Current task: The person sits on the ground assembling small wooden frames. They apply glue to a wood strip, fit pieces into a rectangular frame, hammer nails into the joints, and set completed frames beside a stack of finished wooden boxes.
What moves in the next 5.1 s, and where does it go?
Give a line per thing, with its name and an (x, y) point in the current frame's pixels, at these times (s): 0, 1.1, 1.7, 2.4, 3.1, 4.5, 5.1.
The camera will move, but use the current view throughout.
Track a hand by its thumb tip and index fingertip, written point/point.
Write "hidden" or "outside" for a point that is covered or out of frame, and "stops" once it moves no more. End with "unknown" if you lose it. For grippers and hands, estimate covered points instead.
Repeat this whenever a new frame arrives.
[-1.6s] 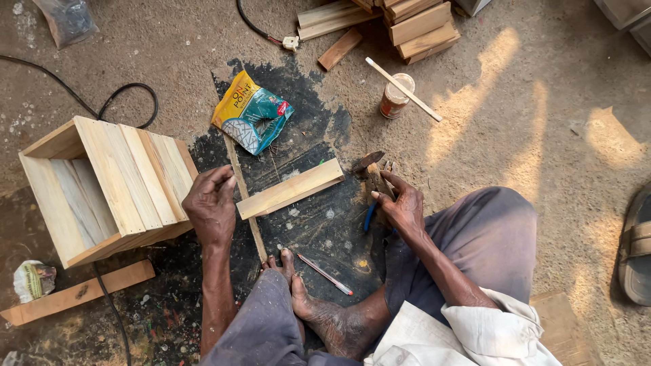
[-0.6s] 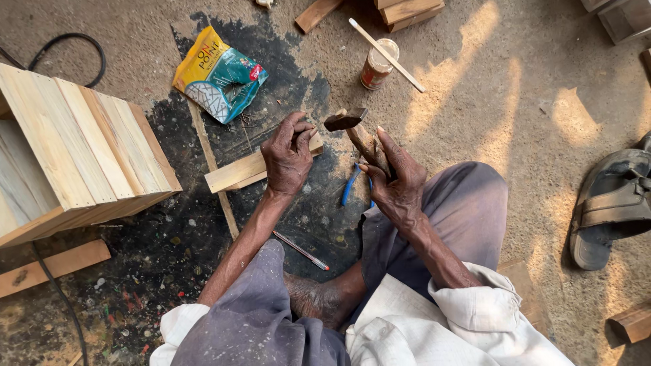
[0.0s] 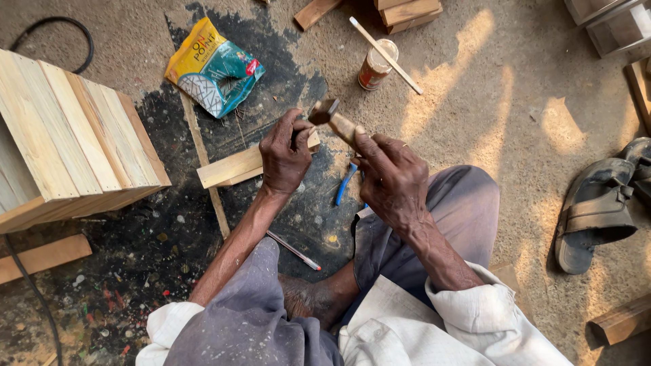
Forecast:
wooden-handled hammer: (341, 125) (333, 132) (335, 125) (334, 128) (335, 129) (330, 133) (332, 136)
left hand: (305, 129)/(299, 108) (312, 146)/(309, 122) (314, 144)/(312, 120) (315, 146)/(303, 105) (314, 146)/(293, 99) stops
right hand: (363, 157)/(357, 131) (360, 160)/(348, 135) (358, 156)/(347, 132) (356, 156)/(349, 136) (355, 161)/(346, 137) stops

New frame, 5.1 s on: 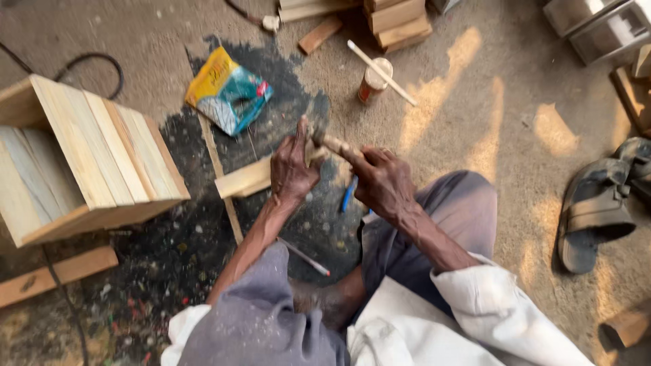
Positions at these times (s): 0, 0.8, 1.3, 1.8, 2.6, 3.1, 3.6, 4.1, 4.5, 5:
wooden-handled hammer: (337, 146) (346, 155) (356, 165) (355, 167) (359, 167) (360, 167) (357, 168) (355, 165) (348, 148) (340, 133)
small rectangular wooden frame: (264, 173) (264, 172) (272, 167) (255, 164) (258, 154) (258, 154) (258, 154) (258, 154) (252, 161) (252, 160)
left hand: (319, 159)/(300, 116) (320, 157)/(303, 117) (251, 186)/(250, 178) (229, 161)/(228, 148) (213, 153)/(212, 140) (217, 148)/(218, 143) (232, 134)/(234, 131) (299, 138)/(297, 127) (297, 140)/(296, 125) (302, 137)/(298, 126)
right hand: (361, 175)/(346, 150) (368, 180)/(362, 163) (353, 190)/(363, 160) (347, 191)/(359, 163) (353, 194)/(364, 165) (356, 194)/(365, 165) (352, 193)/(361, 164) (355, 193)/(364, 155) (363, 174)/(365, 139) (372, 164)/(360, 132)

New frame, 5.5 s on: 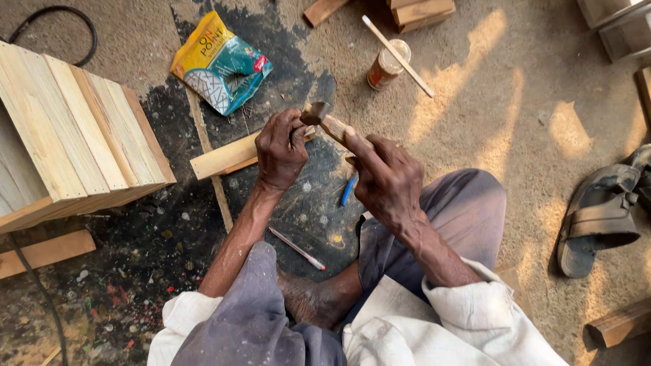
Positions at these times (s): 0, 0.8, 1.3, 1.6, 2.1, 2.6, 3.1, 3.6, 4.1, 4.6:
wooden-handled hammer: (334, 126) (338, 126) (332, 128) (336, 129) (332, 125) (337, 124) (321, 135) (325, 131) (340, 124) (344, 125)

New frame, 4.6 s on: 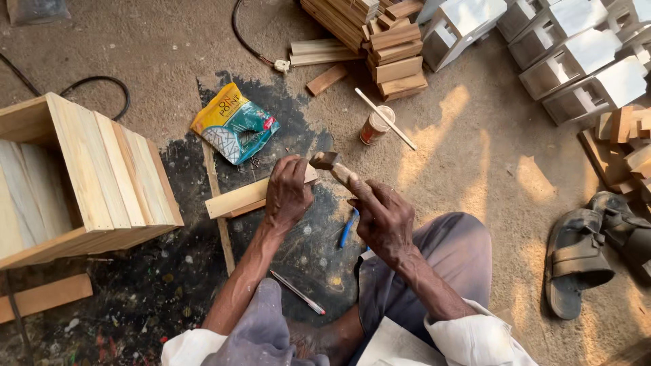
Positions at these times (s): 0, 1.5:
wooden-handled hammer: (342, 173) (330, 179)

